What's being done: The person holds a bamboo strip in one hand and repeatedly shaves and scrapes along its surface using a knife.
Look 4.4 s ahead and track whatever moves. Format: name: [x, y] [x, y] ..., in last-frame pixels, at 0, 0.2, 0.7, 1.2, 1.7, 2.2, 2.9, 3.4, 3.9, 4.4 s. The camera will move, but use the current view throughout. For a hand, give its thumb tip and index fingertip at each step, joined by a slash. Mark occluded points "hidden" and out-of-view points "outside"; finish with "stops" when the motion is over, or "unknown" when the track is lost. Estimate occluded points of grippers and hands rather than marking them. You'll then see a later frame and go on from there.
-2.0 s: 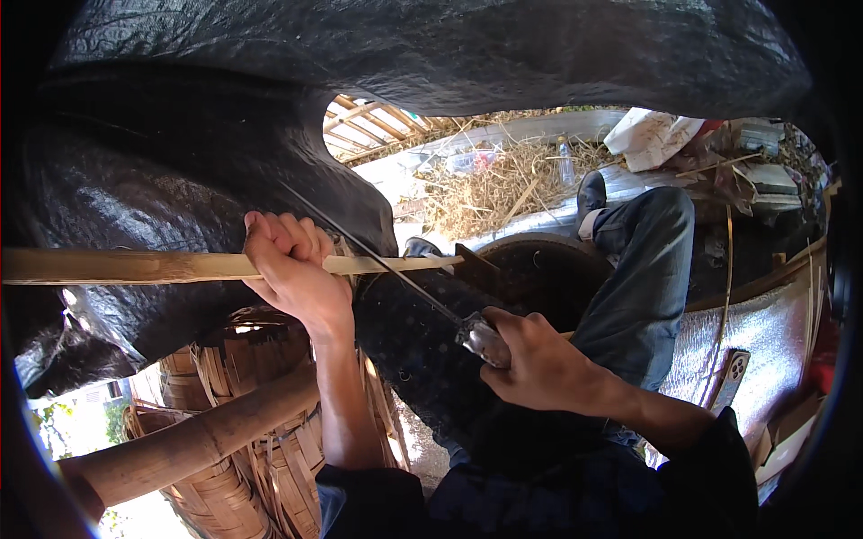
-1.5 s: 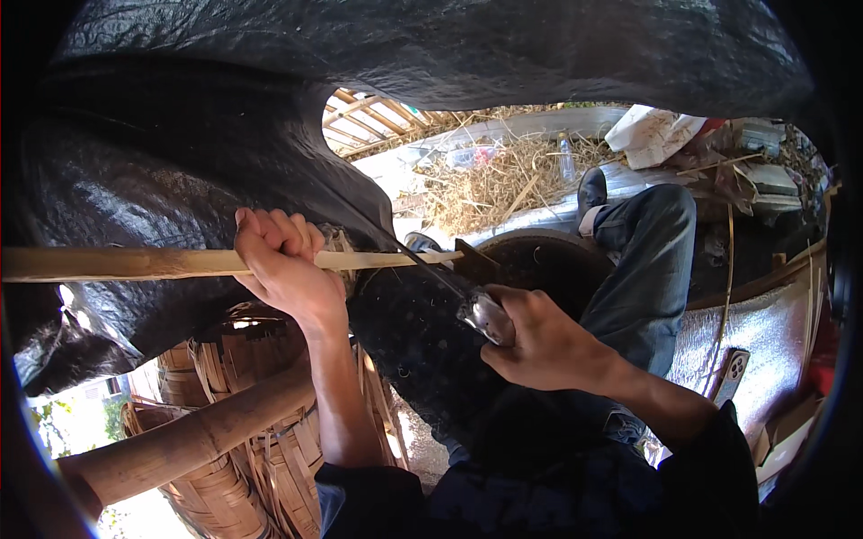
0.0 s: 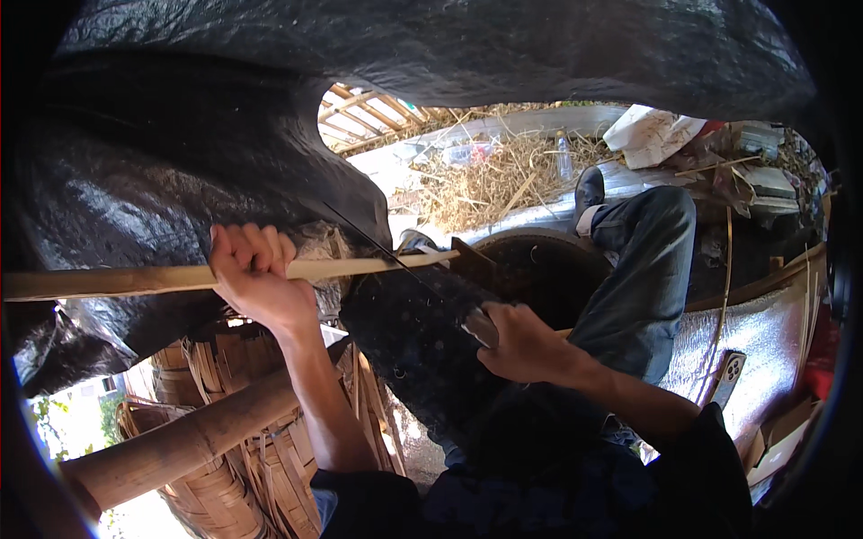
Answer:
long bamboo strip: [213, 276] [212, 278] [192, 289] [213, 282] [216, 287] [217, 282] [219, 274] [198, 267] [180, 277] [174, 271]
long knife with a shiny metal handle: [418, 279] [408, 285] [444, 288] [409, 283] [413, 254] [407, 265] [421, 232] [395, 287] [365, 261] [367, 260]
left hand: [217, 230]/[246, 270] [219, 226]/[245, 267] [135, 245]/[171, 287] [70, 247]/[103, 290] [71, 250]/[103, 294] unknown
right hand: [486, 348]/[485, 327] [479, 348]/[475, 320] [506, 347]/[508, 325] [495, 352]/[494, 325] [493, 332]/[486, 297] [486, 329]/[483, 303] [496, 334]/[500, 290] [465, 401]/[464, 369] [454, 416]/[450, 374] [458, 411]/[455, 369]

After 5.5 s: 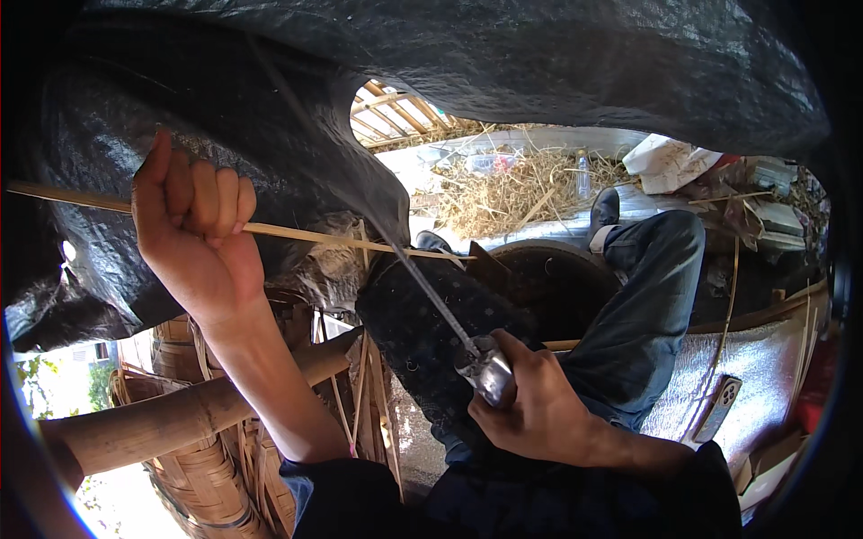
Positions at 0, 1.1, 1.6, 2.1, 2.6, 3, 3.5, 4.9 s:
long bamboo strip: [245, 228] [248, 213] [251, 214] [254, 216] [257, 217] [262, 232] [271, 241] [290, 257]
long knife with a shiny metal handle: [407, 263] [418, 264] [438, 257] [436, 275] [462, 288] [424, 260] [445, 217] [446, 238]
right hand: [481, 405]/[481, 363] [480, 384]/[486, 345] [492, 374]/[497, 335] [502, 372]/[507, 334] [516, 358]/[516, 330] [513, 355]/[511, 334] [529, 320]/[529, 286] [494, 370]/[503, 310]

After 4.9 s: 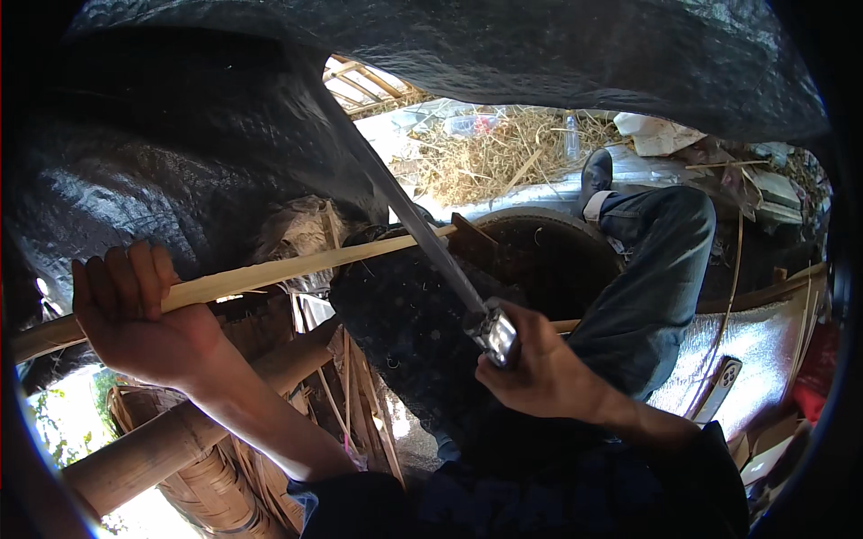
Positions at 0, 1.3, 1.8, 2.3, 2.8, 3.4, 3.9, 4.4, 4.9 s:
long bamboo strip: [232, 282] [235, 276] [223, 278] [231, 274] [228, 271] [229, 254] [230, 263] [235, 246] [248, 268]
long knife with a shiny metal handle: [418, 226] [411, 245] [419, 231] [424, 237] [404, 241] [403, 234] [419, 203] [432, 200] [431, 233]
left hand: [78, 263]/[114, 315] [123, 264]/[152, 288] [113, 241]/[150, 275] [121, 244]/[167, 287] [145, 230]/[169, 281] [142, 205]/[165, 259] [145, 217]/[168, 269] [143, 201]/[164, 259] [135, 250]/[164, 301]
right hand: [482, 376]/[490, 307] [481, 352]/[485, 299] [482, 331]/[487, 291] [491, 343]/[496, 297] [472, 338]/[477, 297] [492, 337]/[489, 288] [507, 300]/[507, 268] [524, 298]/[518, 261] [508, 338]/[506, 302]

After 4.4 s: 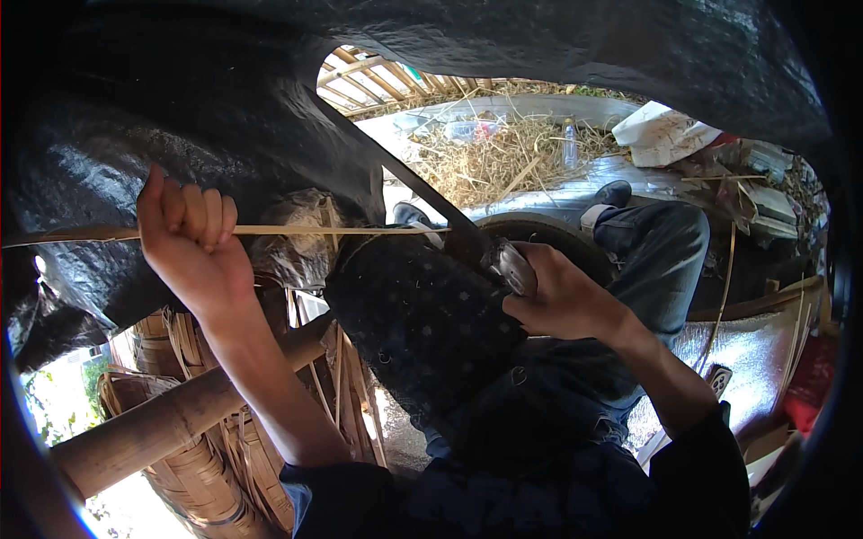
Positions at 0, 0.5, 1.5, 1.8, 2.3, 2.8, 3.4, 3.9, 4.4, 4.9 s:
long bamboo strip: [240, 229] [251, 251] [211, 260] [209, 250] [211, 249] [209, 242] [222, 245] [216, 243] [216, 244] [239, 256]
long knife with a shiny metal handle: [431, 198] [429, 229] [416, 208] [420, 247] [422, 249] [442, 253] [428, 251] [432, 249] [440, 250] [426, 186]
left hand: [153, 179]/[169, 236] [142, 225]/[166, 278] [171, 200]/[200, 261] [173, 190]/[202, 254] [173, 198]/[202, 253] [169, 196]/[195, 250] [172, 192]/[196, 247] [170, 192]/[193, 241] [162, 208]/[188, 251] [152, 211]/[181, 257]
right hand: [517, 296]/[512, 261] [500, 334]/[499, 299] [479, 313]/[479, 265] [476, 327]/[478, 298] [476, 330]/[480, 302] [490, 327]/[497, 306] [479, 328]/[485, 297] [481, 325]/[485, 300] [492, 315]/[494, 295] [498, 307]/[503, 259]

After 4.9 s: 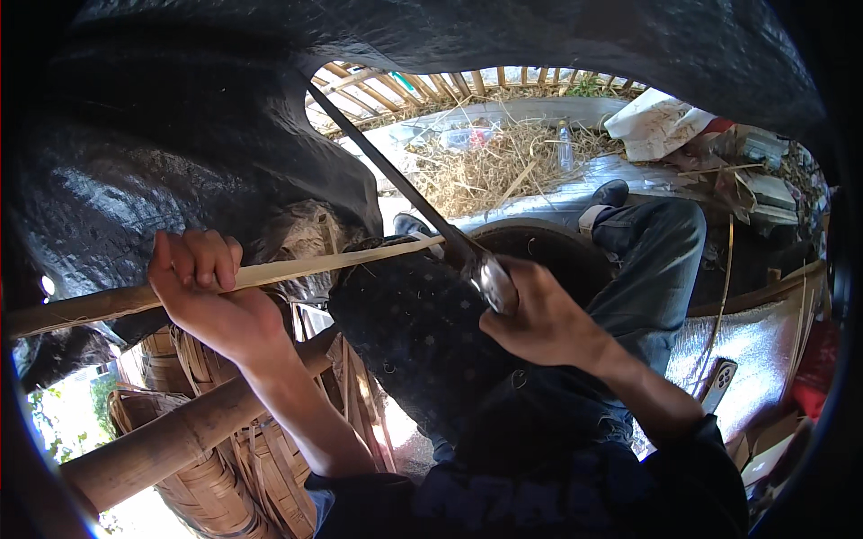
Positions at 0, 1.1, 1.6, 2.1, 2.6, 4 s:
long bamboo strip: [240, 278] [253, 269] [234, 260] [250, 280] [247, 282] [238, 254]
long knife with a shiny metal handle: [415, 201] [402, 262] [412, 260] [443, 201] [461, 232] [425, 243]
left hand: [156, 239]/[186, 281] [165, 232]/[194, 288] [181, 204]/[201, 261] [198, 237]/[224, 293] [198, 228]/[224, 300] [220, 207]/[232, 267]
right hand: [491, 314]/[494, 267] [454, 359]/[457, 322] [466, 352]/[464, 324] [508, 339]/[508, 284] [523, 356]/[530, 306] [506, 353]/[509, 316]

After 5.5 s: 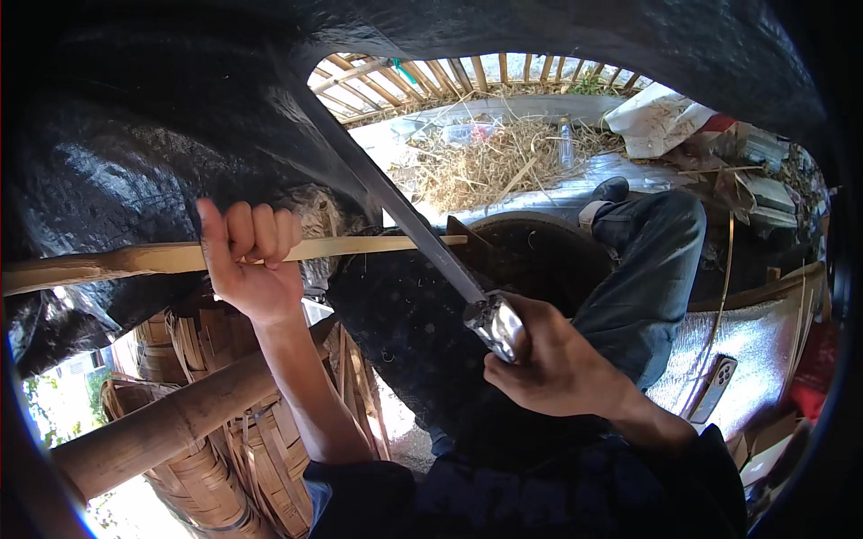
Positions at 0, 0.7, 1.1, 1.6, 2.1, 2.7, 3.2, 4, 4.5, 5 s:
long bamboo strip: [232, 252] [219, 259] [219, 256] [220, 251] [218, 248] [218, 251] [218, 253] [274, 243] [271, 248] [254, 251]
long knife with a shiny metal handle: [414, 226] [431, 228] [436, 240] [425, 215] [425, 212] [451, 250] [454, 212] [459, 244] [443, 239] [431, 212]
left hand: [211, 207]/[237, 260] [232, 198]/[254, 257] unknown
right hand: [495, 361]/[492, 318] [496, 333]/[498, 303] [492, 335]/[493, 308] [494, 337]/[496, 297] [495, 326]/[497, 296] [501, 328]/[504, 302] [512, 319]/[519, 272] [512, 345]/[523, 301] [506, 342]/[518, 288] [488, 317]/[494, 273]

